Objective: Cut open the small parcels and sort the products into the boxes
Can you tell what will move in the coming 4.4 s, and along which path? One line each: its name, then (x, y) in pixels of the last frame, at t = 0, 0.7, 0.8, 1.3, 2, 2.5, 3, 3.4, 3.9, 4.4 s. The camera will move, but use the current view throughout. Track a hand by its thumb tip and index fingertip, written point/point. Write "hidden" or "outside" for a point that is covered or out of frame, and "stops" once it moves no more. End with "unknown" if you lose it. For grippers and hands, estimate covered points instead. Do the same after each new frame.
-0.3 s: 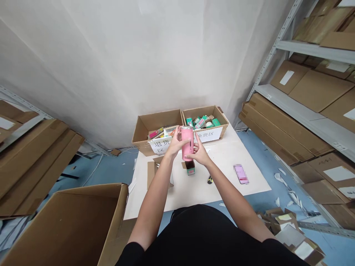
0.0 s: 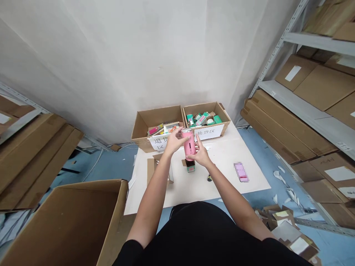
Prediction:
pink tumbler: (189, 145) (188, 158) (189, 160) (188, 162) hidden hidden hidden hidden hidden hidden
small green product box: (190, 166) (190, 167) (190, 165) (189, 165) (189, 160) (193, 124) (193, 117) (191, 122) hidden hidden
left hand: (190, 138)/(184, 126) (189, 159)/(187, 150) (191, 163)/(189, 154) (186, 166)/(183, 160) (189, 162)/(185, 157) (192, 129)/(188, 122) unknown
right hand: (185, 157)/(196, 134) (194, 161)/(195, 166) (194, 160)/(195, 166) (192, 163)/(191, 161) (190, 163)/(191, 158) (193, 129)/(195, 123) (200, 111)/(203, 102) (190, 127)/(191, 117) (166, 157)/(165, 148) (172, 190)/(168, 183)

